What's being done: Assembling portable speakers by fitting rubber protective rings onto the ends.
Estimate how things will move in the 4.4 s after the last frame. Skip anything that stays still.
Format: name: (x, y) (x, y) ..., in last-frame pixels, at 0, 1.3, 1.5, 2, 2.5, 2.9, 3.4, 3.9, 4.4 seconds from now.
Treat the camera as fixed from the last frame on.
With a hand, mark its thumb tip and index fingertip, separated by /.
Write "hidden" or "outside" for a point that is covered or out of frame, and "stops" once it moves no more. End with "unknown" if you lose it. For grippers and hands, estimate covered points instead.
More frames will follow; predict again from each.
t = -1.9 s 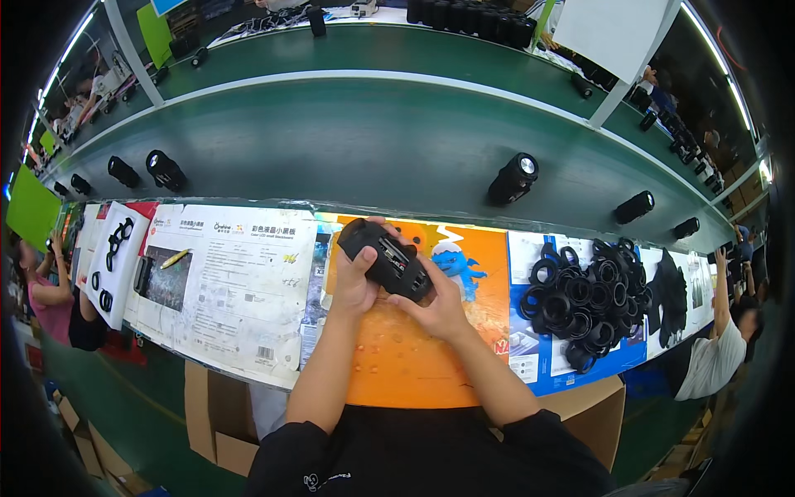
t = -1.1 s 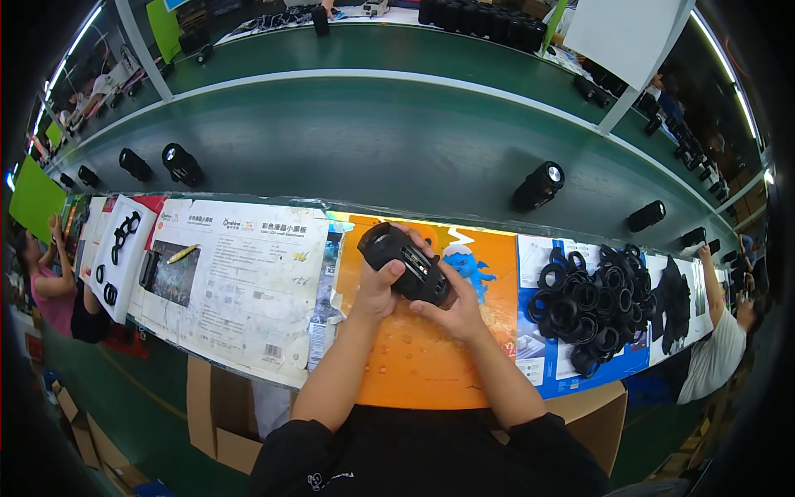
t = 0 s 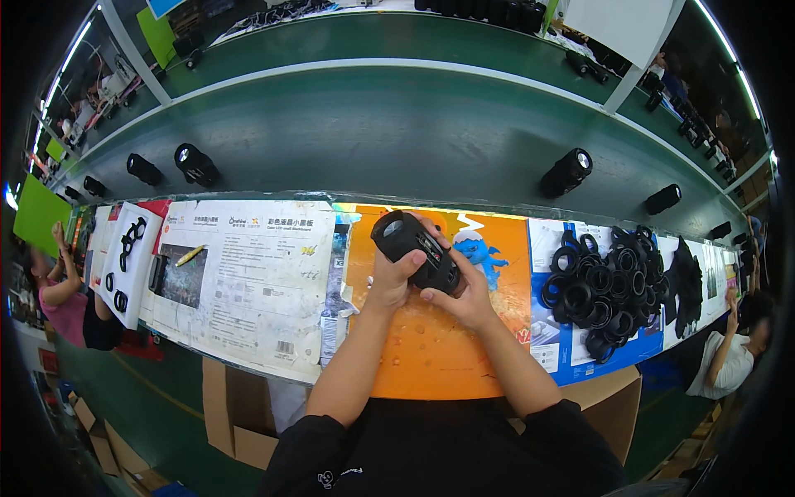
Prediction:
black cylindrical portable speaker: (416, 252) (414, 255) (412, 257) (415, 259) (431, 263) (439, 263) (442, 265) (445, 268) (453, 267)
black rubber ring: hidden (573, 234) (524, 229) (464, 262) (456, 226) (448, 241) (451, 247) (452, 250) (458, 251)
left hand: (424, 256)/(419, 219) (422, 247)/(424, 216) (418, 253)/(421, 218) (429, 257)/(428, 221) (446, 266)/(435, 227) (458, 280)/(449, 235) (460, 283)/(451, 238) (462, 284)/(454, 236) (478, 285)/(463, 238)
right hand: (422, 296)/(434, 245) (582, 232)/(580, 223) (535, 236)/(536, 225) (474, 283)/(470, 268) (466, 223)/(459, 223) (459, 245)/(463, 245) (468, 260)/(466, 254) (484, 266)/(439, 255) (488, 267)/(446, 255)

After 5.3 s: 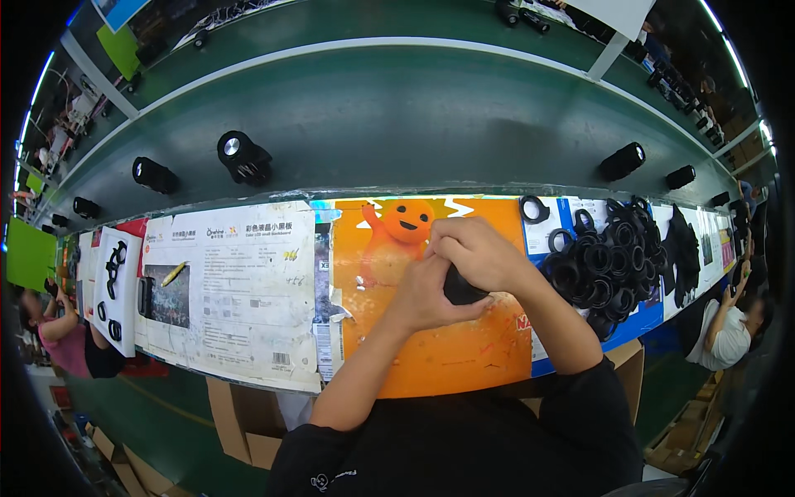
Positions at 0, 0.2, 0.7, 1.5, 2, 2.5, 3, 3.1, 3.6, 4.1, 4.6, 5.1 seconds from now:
black cylindrical portable speaker: (463, 281) (467, 283) (410, 270) (439, 176) (442, 128) (484, 121) stops
black cylindrical portable speaker: (245, 158) (245, 158) (245, 158) (245, 158) (245, 158) (245, 158) (316, 168) (351, 208) (385, 288) (360, 284) (370, 269) (385, 255)
left hand: (485, 302)/(468, 261) (487, 300)/(469, 259) (373, 229)/(415, 228) (411, 212)/(407, 197) (420, 216)/(417, 199) (382, 197)/(356, 174) (341, 149)/(311, 142) (354, 171)/(340, 168) (372, 239)/(372, 205) (345, 261)/(365, 203) (385, 251)/(380, 208) (389, 242)/(391, 207)
right hand: (442, 242)/(439, 251) (442, 239)/(439, 248) (457, 228)/(433, 233) (467, 170)/(485, 137) (452, 129)/(452, 83) (471, 134)/(481, 86) (432, 241)/(437, 198) (414, 259)/(420, 212) (395, 294)/(400, 244) (385, 297)/(394, 244) (392, 293)/(400, 245) (394, 292)/(403, 246)

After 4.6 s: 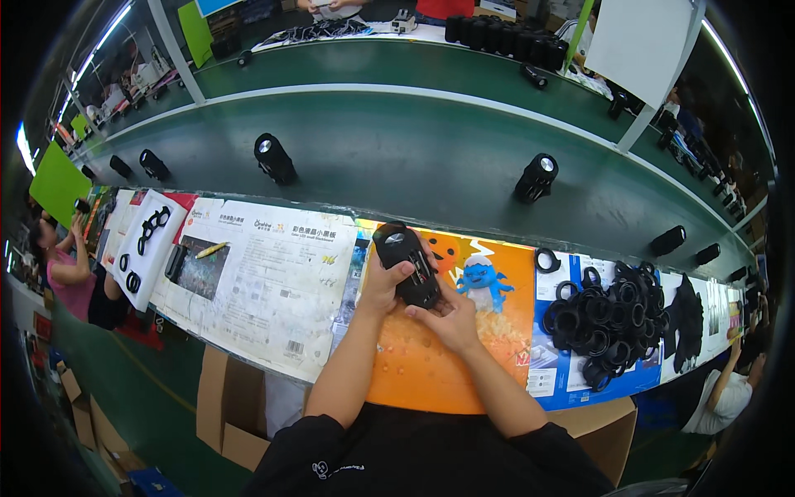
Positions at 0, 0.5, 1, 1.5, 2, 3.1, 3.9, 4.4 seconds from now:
black cylindrical portable speaker: (406, 265) (421, 255) (419, 251) (409, 240) (397, 260) (436, 275) stops
black rubber ring: (547, 261) (547, 261) (547, 261) (547, 261) (520, 250) (452, 243) (452, 254) (453, 256)
left hand: (415, 267)/(416, 235) (419, 260)/(425, 236) (420, 261)/(426, 237) (404, 236)/(416, 232) (424, 244)/(430, 238) (454, 280)/(450, 251) (452, 282)/(453, 249) (459, 279)/(455, 250)
right hand: (410, 311)/(425, 273) (412, 310)/(427, 274) (412, 307)/(425, 275) (476, 275)/(480, 256) (525, 256)/(532, 250) (462, 239)/(461, 245) (464, 273)/(441, 253) (470, 274)/(440, 260)

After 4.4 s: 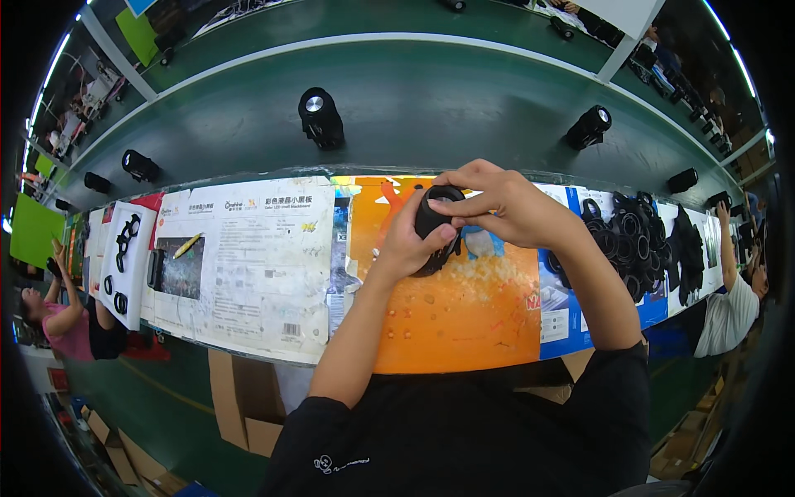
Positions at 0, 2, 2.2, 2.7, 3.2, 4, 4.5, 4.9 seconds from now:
black cylindrical portable speaker: (437, 229) (425, 196) (455, 147) (584, 143) stops
black cylindrical portable speaker: (320, 118) (320, 118) (320, 118) (320, 118) (398, 118) (411, 209) (395, 214) (409, 215)
left hand: (455, 226)/(444, 193) (381, 183)/(425, 178) (406, 181)/(422, 179) (415, 186)/(421, 183) (413, 184)/(415, 178) (401, 192)/(415, 174) (390, 208)/(391, 176) (403, 216)/(412, 179)
right hand: (466, 218)/(431, 207) (475, 193)/(459, 189) (478, 130)/(486, 120) (459, 106)/(465, 76) (399, 126)/(419, 77) (425, 253)/(439, 197) (415, 264)/(435, 211) (416, 266)/(441, 219)

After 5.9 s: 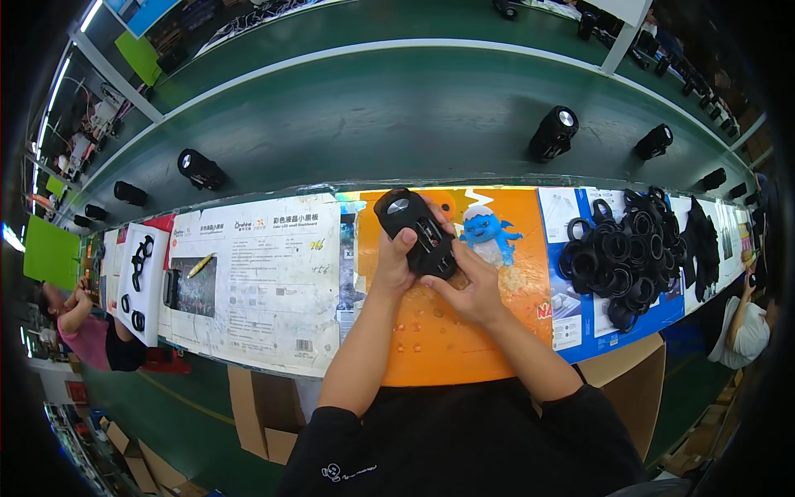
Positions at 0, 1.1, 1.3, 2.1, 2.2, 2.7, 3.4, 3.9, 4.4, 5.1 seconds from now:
black cylindrical portable speaker: (416, 235) (427, 242) (424, 243) (435, 248) (436, 247) (429, 248) (428, 247) (431, 245) (455, 244) (419, 246)
black rubber ring: hidden (602, 210) (593, 205) (454, 197) (448, 208) (446, 215) (444, 214) (444, 217) hidden hidden
left hand: (412, 233)/(428, 201) (431, 227)/(428, 196) (423, 223)/(431, 199) (456, 243)/(448, 207) (458, 244)/(451, 207) (459, 247)/(452, 207) (457, 242)/(447, 202) (465, 240)/(449, 202) (486, 258)/(459, 211) (407, 218)/(439, 202)
right hand: (425, 282)/(446, 238) (601, 213)/(613, 205) (588, 209)/(598, 199) (471, 199)/(465, 198) (467, 206)/(463, 204) (468, 226)/(462, 218) (471, 233)/(429, 218) (469, 231)/(430, 219) (427, 206)/(441, 214) (454, 192)/(444, 200)

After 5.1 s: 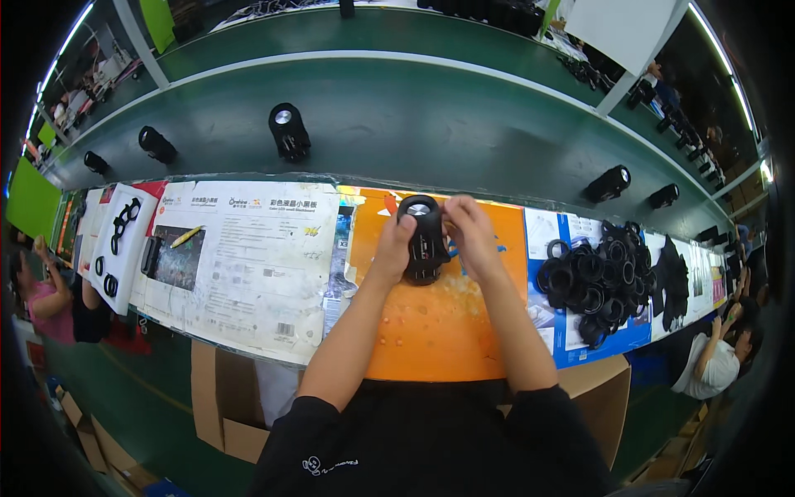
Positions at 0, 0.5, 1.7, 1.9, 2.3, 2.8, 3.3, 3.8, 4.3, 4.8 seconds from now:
black cylindrical portable speaker: (421, 239) (399, 217) (447, 147) (447, 152) (475, 144) stops
black cylindrical portable speaker: (289, 132) (289, 132) (289, 132) (289, 132) (289, 132) (325, 132) (401, 225) (408, 219) stops
left hand: (407, 216)/(433, 208) (354, 195)/(405, 188) (428, 207)/(439, 209) (426, 206)/(436, 210) (424, 208)/(433, 208) (424, 210)/(423, 199) (376, 210)/(388, 194) (372, 215)/(397, 191) (389, 216)/(379, 185) (403, 229)/(397, 195)
right hand: (449, 200)/(439, 206) (446, 223)/(435, 218) (451, 141)/(450, 118) (443, 139)/(444, 122) (393, 148)/(400, 119) (339, 142)/(366, 111) (410, 230)/(419, 176) (409, 268)/(423, 220) (400, 274)/(422, 222) (402, 277)/(424, 229)

